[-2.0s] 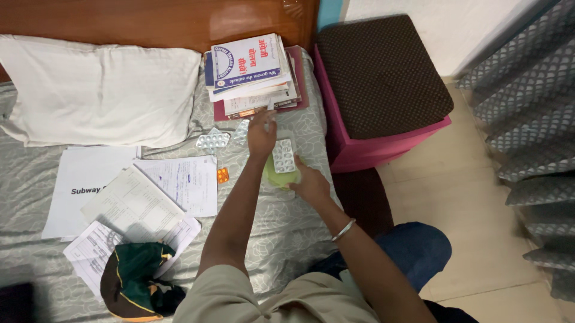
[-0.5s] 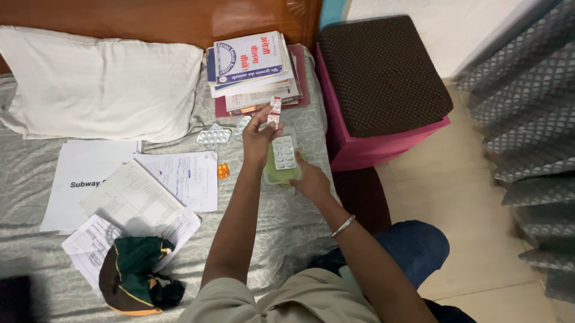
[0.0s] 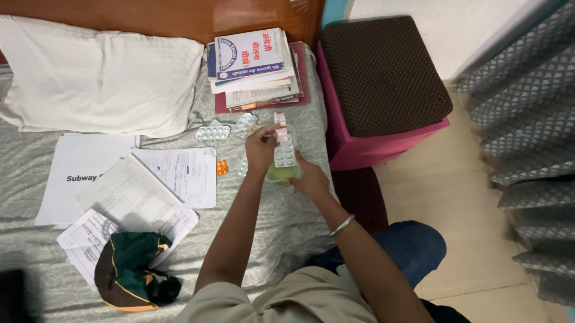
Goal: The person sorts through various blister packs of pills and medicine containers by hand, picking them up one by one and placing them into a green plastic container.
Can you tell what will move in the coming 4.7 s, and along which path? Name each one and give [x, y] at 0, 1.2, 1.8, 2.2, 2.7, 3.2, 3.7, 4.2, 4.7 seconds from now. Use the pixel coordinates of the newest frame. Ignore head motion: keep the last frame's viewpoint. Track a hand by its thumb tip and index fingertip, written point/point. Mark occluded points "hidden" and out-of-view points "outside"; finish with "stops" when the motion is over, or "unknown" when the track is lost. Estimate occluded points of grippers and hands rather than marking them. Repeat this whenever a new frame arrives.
narrow red and white pill strip: [280, 127] [289, 145] stops
left hand: [275, 134]/[280, 125] [289, 154]/[287, 142] [293, 153]/[285, 140] [291, 154]/[283, 139] [249, 138]/[246, 127] [238, 147]/[236, 141] [251, 163]/[239, 152] [251, 166]/[233, 157] [239, 166]/[230, 157]

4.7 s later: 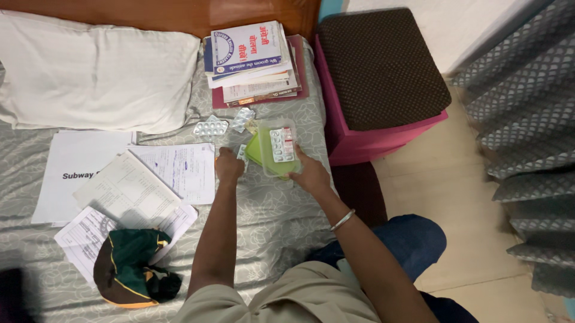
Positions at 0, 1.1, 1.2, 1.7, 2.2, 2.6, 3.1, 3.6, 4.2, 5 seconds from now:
silver blister pack of small pills: [243, 156] [237, 146] [239, 139] [249, 130] [270, 126] [284, 135] [284, 140] stops
left hand: [237, 160]/[228, 151] [242, 150]/[233, 137] [244, 148]/[234, 131] [256, 137]/[243, 120] [266, 131]/[264, 121] [280, 143]/[276, 127] [277, 142]/[278, 127] [283, 145]/[282, 127] [282, 145]/[285, 129] [282, 146]/[285, 135]

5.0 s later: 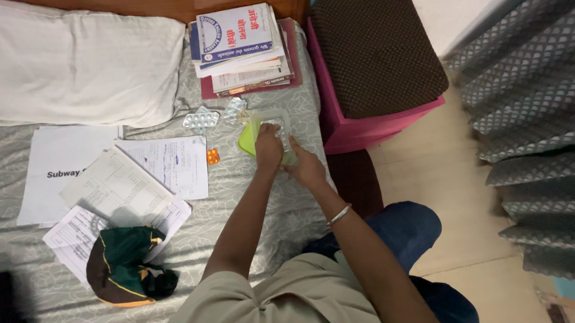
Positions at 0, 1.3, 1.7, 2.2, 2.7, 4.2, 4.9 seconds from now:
small orange blister pack: [213, 156] [213, 156] [213, 156] hidden hidden hidden [275, 134]
left hand: [276, 138]/[278, 126] [285, 131]/[282, 118] [257, 122]/[253, 105] [222, 150]/[215, 134] [218, 157]/[214, 147] [234, 138]/[235, 134] [273, 137]/[275, 129]

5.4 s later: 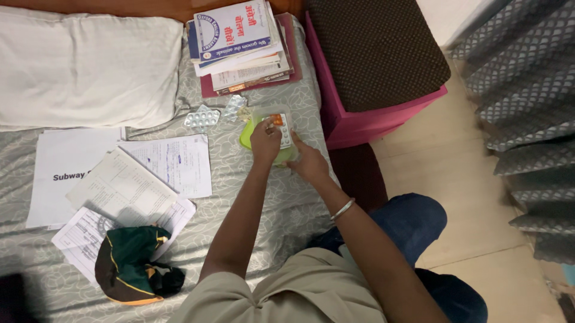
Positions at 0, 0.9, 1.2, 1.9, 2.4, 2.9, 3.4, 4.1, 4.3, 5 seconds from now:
long blister pack with gold backing: [244, 115] [244, 115] [244, 115] hidden hidden [244, 114] [243, 121] [230, 131] stops
left hand: [277, 130]/[273, 118] [283, 131]/[274, 117] [283, 131]/[272, 118] [240, 96]/[232, 81] [242, 114]/[233, 107] [247, 122]/[237, 111] [244, 122]/[238, 120] [227, 141]/[223, 127] [228, 141]/[225, 123] [231, 145]/[220, 126]

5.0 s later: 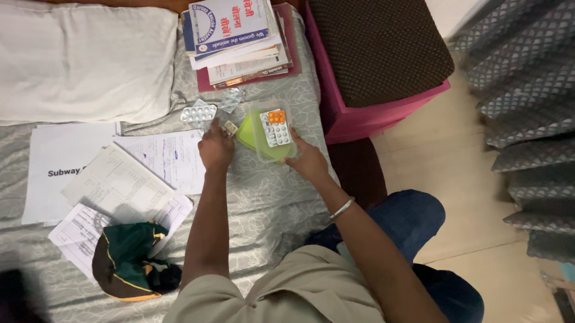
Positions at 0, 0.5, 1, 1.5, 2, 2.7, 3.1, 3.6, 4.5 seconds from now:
long blister pack with gold backing: [229, 127] [229, 111] [264, 115] [266, 111] [270, 108] [275, 114] [275, 121] stops
left hand: [229, 138]/[217, 118] [234, 114]/[227, 103] [257, 114]/[261, 112] [259, 112]/[249, 100] [265, 113]/[253, 88] [269, 118]/[255, 91] [270, 123]/[263, 97] [276, 126]/[268, 100] [275, 125]/[276, 113]

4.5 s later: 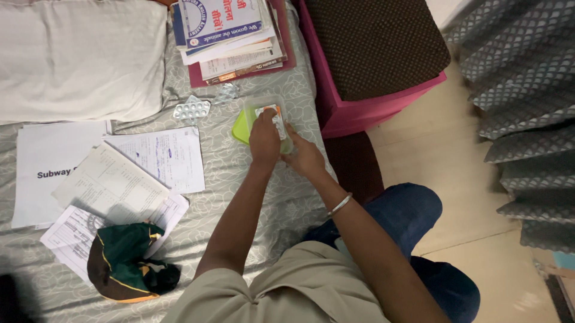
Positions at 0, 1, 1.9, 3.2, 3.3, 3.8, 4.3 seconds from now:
crinkled silver blister pack: [226, 93] [229, 92] [228, 99] [267, 108] [269, 110] [274, 115] [276, 113]
left hand: [272, 123]/[274, 111] [231, 103]/[219, 86] [237, 111]/[214, 94] [276, 122]/[253, 98] [276, 125]/[254, 100] [282, 123]/[263, 105] [284, 126]/[276, 110]

